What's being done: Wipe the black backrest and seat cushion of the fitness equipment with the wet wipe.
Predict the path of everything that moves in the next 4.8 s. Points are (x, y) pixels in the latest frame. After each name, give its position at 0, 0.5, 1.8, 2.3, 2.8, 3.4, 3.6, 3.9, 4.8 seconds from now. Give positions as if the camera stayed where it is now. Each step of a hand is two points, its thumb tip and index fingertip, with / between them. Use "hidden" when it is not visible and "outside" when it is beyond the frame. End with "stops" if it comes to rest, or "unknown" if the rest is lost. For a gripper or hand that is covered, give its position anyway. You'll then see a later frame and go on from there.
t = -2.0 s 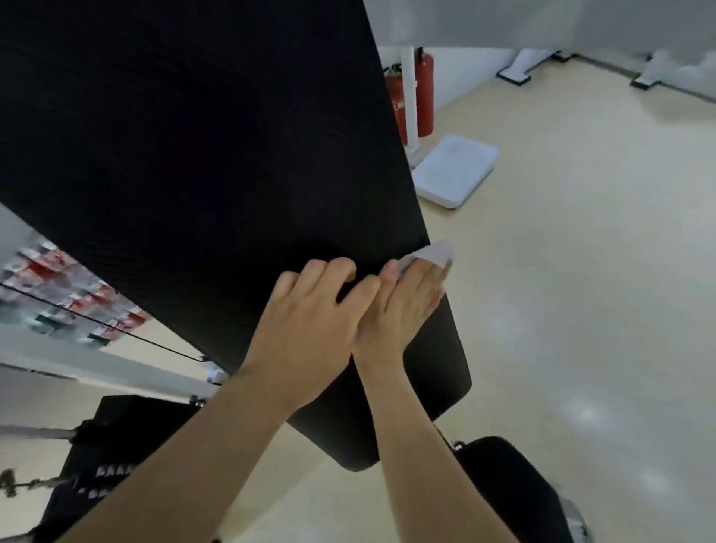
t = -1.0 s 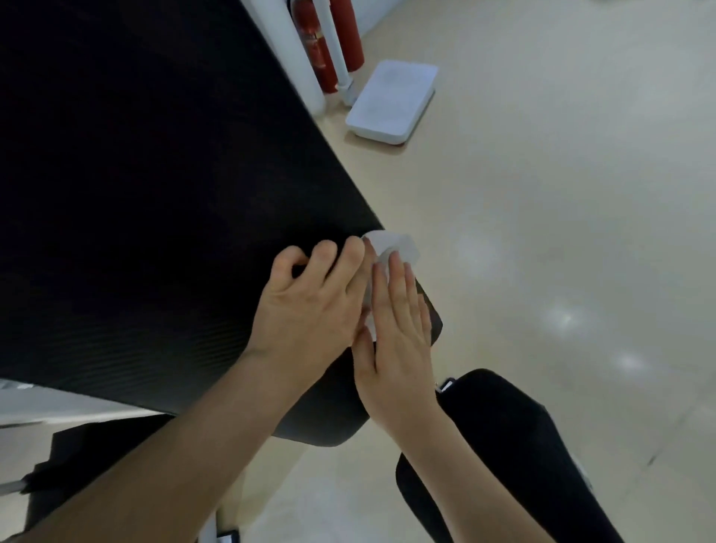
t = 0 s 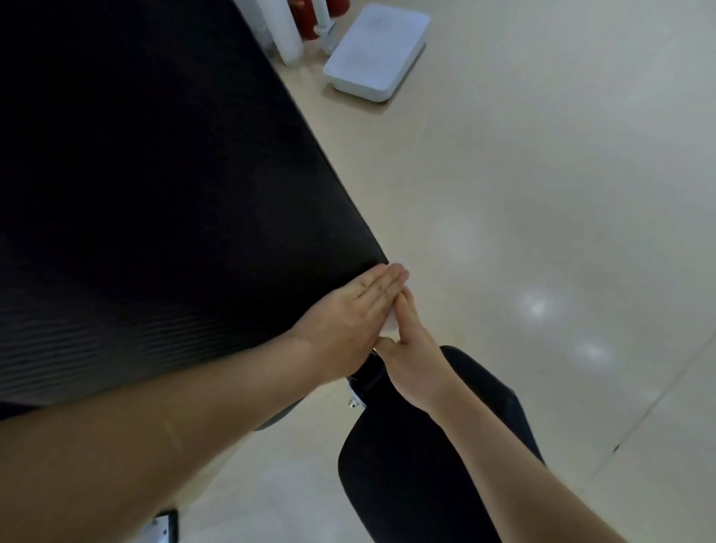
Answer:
white wet wipe: (389, 322) (293, 333) (201, 446) (237, 399) (203, 414) (263, 401) (328, 448) (376, 458) (403, 460)
left hand: (383, 330)/(410, 279) (254, 380)/(299, 325) (204, 467)/(176, 435) (273, 386)/(239, 366) (282, 444)/(212, 405) (264, 408)/(254, 407) (315, 470)/(309, 506) (410, 510)/(399, 471) (387, 533)/(360, 494)
right hand: (374, 333)/(393, 276) (340, 383)/(344, 307) (312, 456)/(284, 389) (297, 435)/(275, 377) (169, 454)/(210, 461) (276, 401)/(287, 407) (353, 445)/(359, 445) (415, 454)/(418, 410) (382, 478)/(363, 435)

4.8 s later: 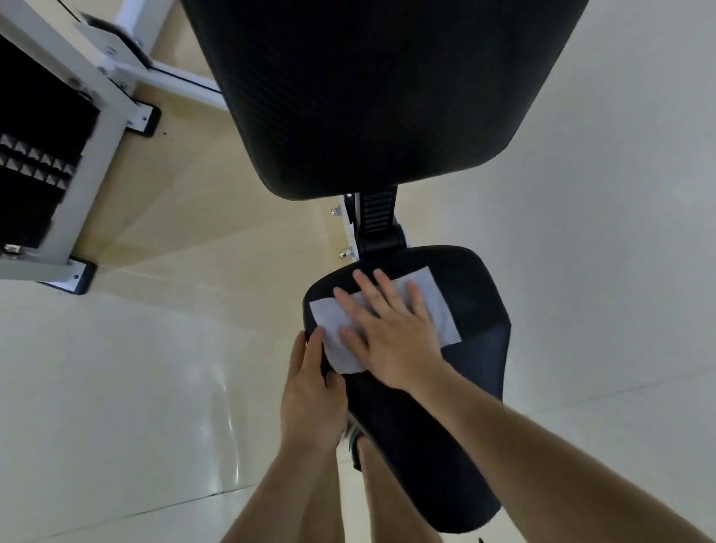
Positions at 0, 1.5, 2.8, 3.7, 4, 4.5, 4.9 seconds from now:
white wet wipe: (380, 317) (442, 350) (446, 468) (327, 348) (327, 275) (341, 317) (425, 432)
left hand: (330, 364)/(319, 323) (385, 394)/(369, 366) (383, 418)/(364, 379) (347, 339)/(323, 349) (342, 274)/(318, 272) (416, 335)/(385, 301) (497, 468)/(491, 425)
right hand: (352, 319)/(352, 277) (443, 341)/(463, 298) (450, 480)/(465, 432) (376, 367)/(358, 334) (397, 354)/(386, 320) (455, 319)/(448, 281) (481, 404)/(456, 369)

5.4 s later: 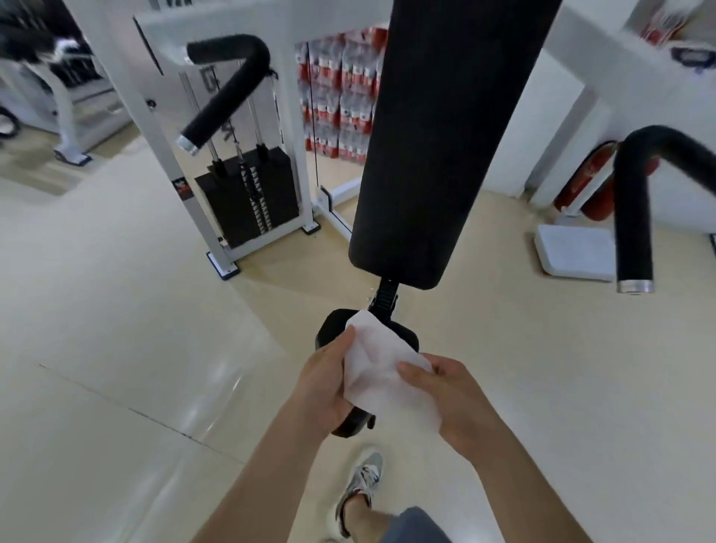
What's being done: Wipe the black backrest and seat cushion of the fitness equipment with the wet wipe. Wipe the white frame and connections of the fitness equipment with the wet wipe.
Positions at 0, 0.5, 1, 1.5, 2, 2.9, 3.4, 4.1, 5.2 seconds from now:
white wet wipe: (383, 372) outside outside outside outside (689, 102) (614, 61) (497, 44) hidden
left hand: (355, 328)/(377, 340) (650, 242)/(670, 264) outside outside outside (706, 79)/(671, 102) (621, 55)/(618, 82) (499, 43)/(491, 52) (464, 126)/(440, 111)
right hand: (404, 369)/(393, 371) outside outside outside outside (690, 70)/(646, 99) (617, 41)/(603, 57) (490, 35)/(507, 31) (468, 105)/(450, 106)

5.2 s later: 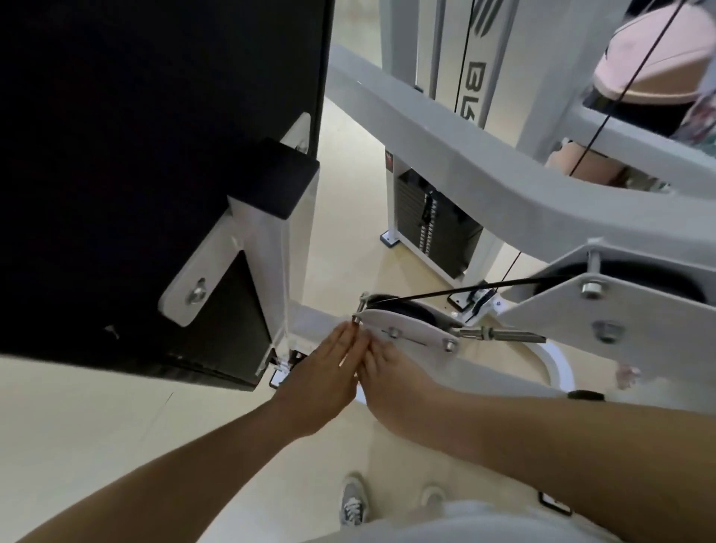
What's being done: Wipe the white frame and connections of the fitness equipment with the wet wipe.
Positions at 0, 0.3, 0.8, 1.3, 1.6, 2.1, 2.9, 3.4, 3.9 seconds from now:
white wet wipe: hidden hidden hidden hidden (374, 347) (379, 340) (423, 363) (402, 366) (398, 378)
left hand: (344, 381)/(358, 333) (366, 383)/(379, 342) unknown
right hand: (364, 381)/(350, 342) (395, 393)/(384, 360) unknown

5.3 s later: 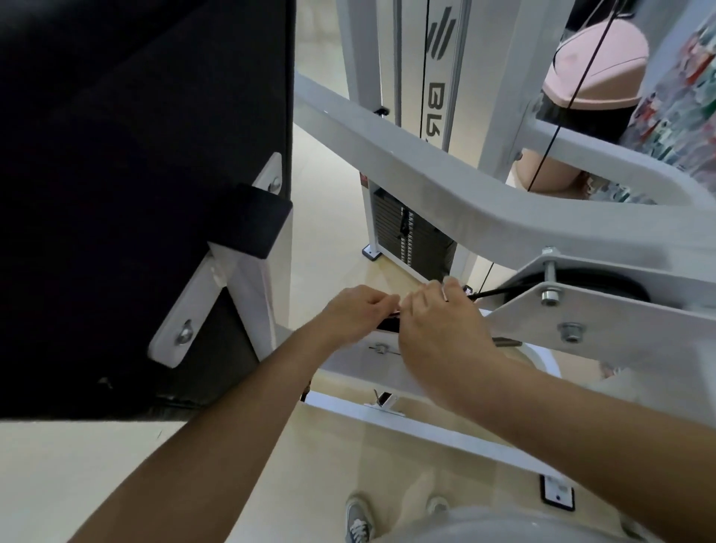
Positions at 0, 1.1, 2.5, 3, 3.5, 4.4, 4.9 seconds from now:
white wet wipe: hidden (283, 330) (276, 312) (282, 340) (275, 289) (290, 210) (343, 202)
left hand: (396, 297)/(390, 328) (249, 344)/(267, 359) (281, 371)/(276, 321) (287, 363)/(284, 349) (287, 366)/(246, 277) (276, 335)/(265, 247) (304, 365)/(295, 361)
right hand: (414, 327)/(410, 285) (304, 316)/(307, 299) (273, 347)/(280, 308) (313, 349)/(309, 337) (301, 267)/(285, 251) (261, 238)/(240, 208) (345, 115)/(323, 128)

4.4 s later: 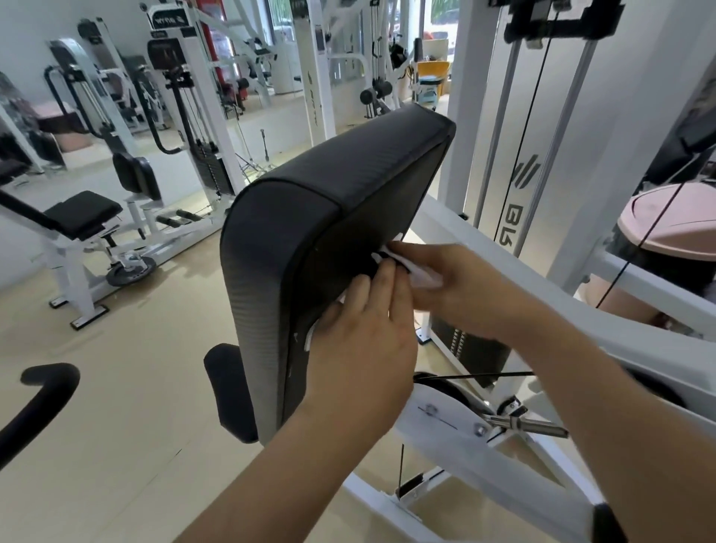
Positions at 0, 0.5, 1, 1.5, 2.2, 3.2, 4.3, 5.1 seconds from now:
white wet wipe: (412, 269) (450, 271) (436, 288) (383, 279) (376, 310) (361, 400) (496, 463) (562, 475)
left hand: (385, 344)/(386, 288) (395, 374)/(399, 361) (416, 302)/(424, 297) (368, 366)/(390, 299) (358, 345)/(371, 330) (345, 429)/(350, 421) (467, 466)/(466, 470) (502, 509)/(549, 490)
right hand: (389, 281)/(377, 260) (460, 221)/(445, 226) (440, 227)/(427, 240) (361, 292)/(383, 242) (372, 354)/(370, 333) (374, 404)/(370, 398) (529, 504)/(531, 493) outside

